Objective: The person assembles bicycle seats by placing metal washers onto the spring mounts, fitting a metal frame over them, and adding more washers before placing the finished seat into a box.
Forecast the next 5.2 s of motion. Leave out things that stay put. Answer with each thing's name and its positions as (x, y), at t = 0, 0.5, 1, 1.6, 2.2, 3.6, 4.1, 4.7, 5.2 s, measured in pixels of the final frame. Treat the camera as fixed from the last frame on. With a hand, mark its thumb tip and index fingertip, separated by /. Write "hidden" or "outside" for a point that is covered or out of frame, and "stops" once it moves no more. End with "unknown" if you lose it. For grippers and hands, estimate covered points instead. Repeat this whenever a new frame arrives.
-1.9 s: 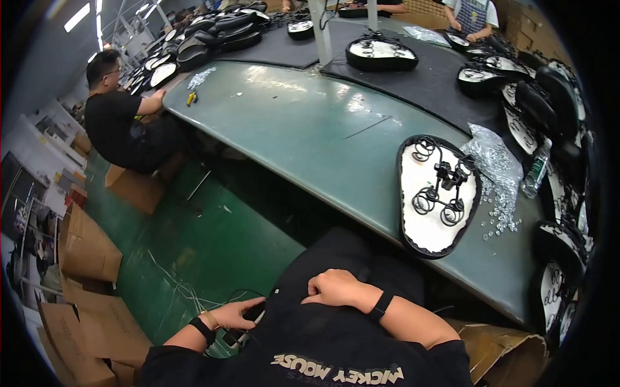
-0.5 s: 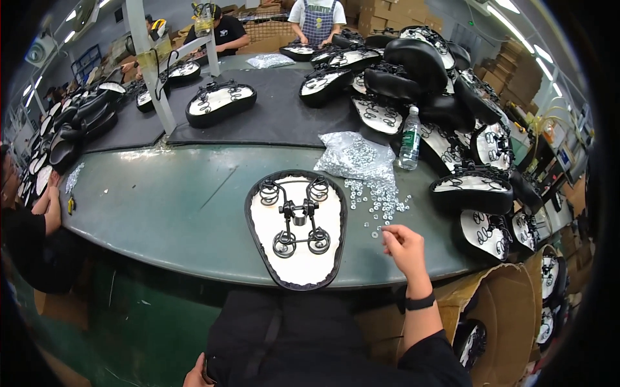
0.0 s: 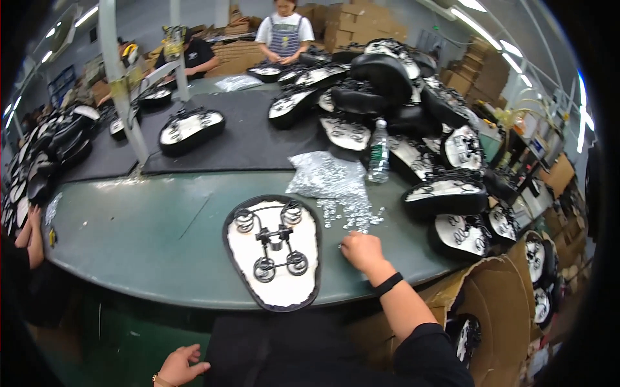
bicycle seat with white underside and springs: (273, 252) (271, 248) (272, 251) (271, 251) (270, 250) (257, 233) (267, 242) (266, 236) (349, 245)
bicycle seat with white underside and springs: (192, 131) (192, 131) (192, 131) (192, 131) (192, 131) (192, 131) (192, 131) (185, 147) (217, 224)
small metal washer: (341, 246) (312, 280) (309, 273) hidden hidden hidden hidden hidden hidden
left hand: (208, 369)/(199, 347) (302, 314)/(298, 297) (309, 314)/(292, 273) (314, 306)/(298, 267) (312, 308)/(296, 263) (278, 289)/(264, 254) (182, 183)/(176, 171) (188, 178)/(183, 169) (211, 268)/(200, 256)
right hand: (342, 247)/(347, 246) (315, 284)/(315, 277) (308, 277)/(308, 269) (302, 272)/(302, 263) (306, 286)/(304, 266) (284, 279)/(281, 261) (294, 276)/(301, 268) (283, 284)/(290, 278) (375, 287)/(357, 285)

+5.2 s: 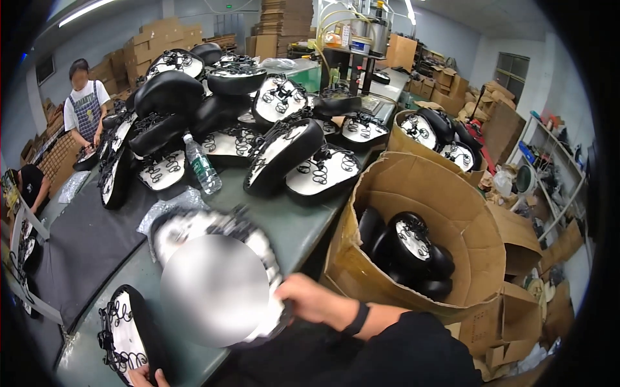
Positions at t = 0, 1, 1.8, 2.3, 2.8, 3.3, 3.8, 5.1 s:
bicycle seat with white underside and springs: (130, 337) (169, 340) (166, 334) stops
small metal washer: hidden hidden (229, 330) (213, 373) hidden hidden hidden hidden
left hand: (160, 370)/(147, 368) (234, 371)/(221, 372) (231, 353)/(217, 350) (215, 378)/(205, 374) (187, 363)/(180, 359) (187, 364)/(182, 363) (190, 374)/(179, 365) (189, 378)/(164, 366)
right hand: (272, 289)/(261, 297) (251, 248)/(244, 245) (232, 331)/(226, 327) (211, 369)/(216, 373) (199, 358)/(194, 359) (200, 364)/(200, 360) (200, 360)/(200, 358) (206, 339)/(192, 340)

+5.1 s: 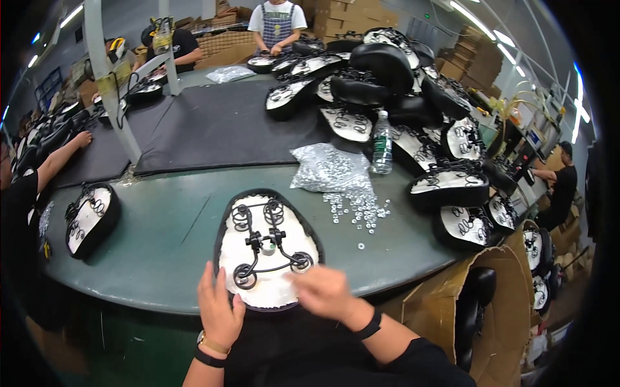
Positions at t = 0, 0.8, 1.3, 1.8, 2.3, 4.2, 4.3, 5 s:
bicycle seat with white underside and springs: (266, 250) (267, 254) (267, 251) (266, 244) (264, 244) (248, 232) (248, 232) (257, 238)
left hand: (238, 297)/(227, 271) (276, 318)/(269, 299) (289, 315)/(276, 288) (271, 306)/(261, 283) (280, 303)/(266, 280) (260, 291)/(243, 263) (260, 291)/(243, 264) (244, 295)/(239, 286)
right hand: (300, 281)/(290, 273) (336, 273)/(338, 268) (294, 287)/(293, 279) (275, 282)/(274, 278) (269, 275)/(268, 273) (302, 198)/(298, 184) (301, 196)/(297, 182) (359, 247)/(359, 235)

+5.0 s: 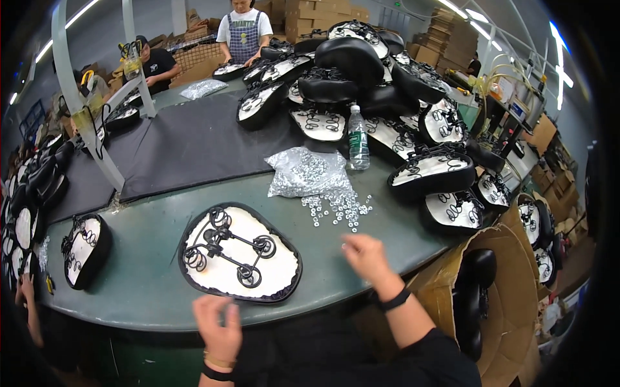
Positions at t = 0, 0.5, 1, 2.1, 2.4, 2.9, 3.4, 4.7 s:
bicycle seat with white underside and springs: (239, 253) (237, 266) (234, 267) (233, 255) (233, 253) (230, 252) stops
small metal washer: hidden (345, 248) (318, 286) hidden hidden hidden hidden (252, 303)
left hand: (234, 308)/(228, 301) (283, 322)/(269, 319) (264, 325)/(226, 301) (262, 316)/(239, 289) (259, 317)/(236, 290) (261, 316)/(239, 286) (269, 312)/(236, 281) (250, 310)/(246, 306)
right hand: (344, 248)/(342, 237) (345, 254)/(344, 255) (322, 289)/(321, 283) (250, 281)/(243, 280) (248, 284)/(245, 277) (249, 306)/(252, 287) (249, 300)/(239, 282) (255, 299)/(252, 303)

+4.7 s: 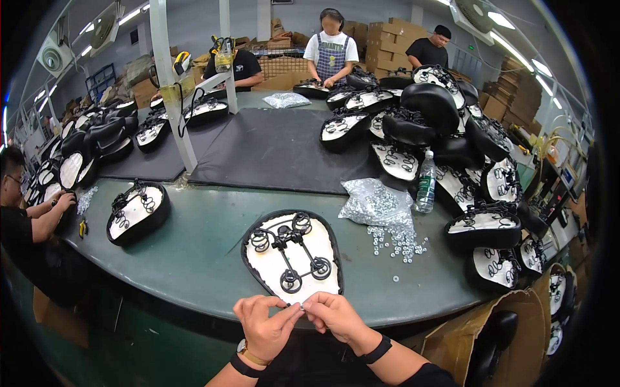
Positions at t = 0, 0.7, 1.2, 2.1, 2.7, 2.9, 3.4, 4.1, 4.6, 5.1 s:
bicycle seat with white underside and springs: (292, 257) (293, 255) (292, 250) (300, 250) (302, 245) (298, 244) (297, 247) stops
left hand: (297, 313)/(297, 307) (277, 290)/(274, 285) (268, 285)/(268, 277) (272, 304)/(277, 305) (282, 296)/(283, 297) (284, 296)/(276, 277) (300, 296)/(287, 269) (300, 298)/(290, 279) (296, 298)/(289, 277) (288, 298)/(288, 276)
right hand: (304, 303)/(299, 307) (307, 293)/(305, 291) (293, 288)/(295, 288) (286, 309)/(281, 302) (288, 302)/(288, 293) (294, 290)/(295, 283) (304, 270)/(304, 267) (299, 277)/(297, 275) (298, 295)/(301, 280) (290, 297)/(299, 291)

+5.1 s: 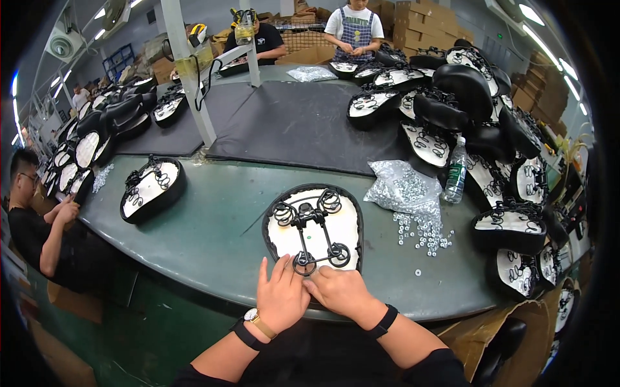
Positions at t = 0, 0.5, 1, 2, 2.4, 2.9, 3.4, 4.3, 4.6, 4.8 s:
bicycle seat with white underside and springs: (314, 236) (315, 238) (318, 238) (332, 251) (332, 258) (326, 256) (325, 251) (321, 248) stops
small metal washer: hidden hidden hidden (405, 266) (391, 286) hidden hidden hidden hidden hidden
left hand: (303, 286)/(305, 263) (303, 286)/(302, 261) (307, 285)/(305, 262) (324, 315)/(324, 304) (309, 316)/(314, 310) (320, 311)/(315, 282) (322, 310)/(324, 284) (315, 294)/(314, 271) (314, 293)/(307, 267) (312, 294)/(306, 268)
right hand: (305, 285)/(315, 279) (313, 285)/(317, 277) (314, 281)/(315, 274) (406, 265)/(407, 265) (392, 288)/(394, 284) (339, 288)/(341, 283) (334, 281)/(333, 276) (318, 294)/(322, 273) (316, 292)/(325, 267) (319, 299)/(320, 278)

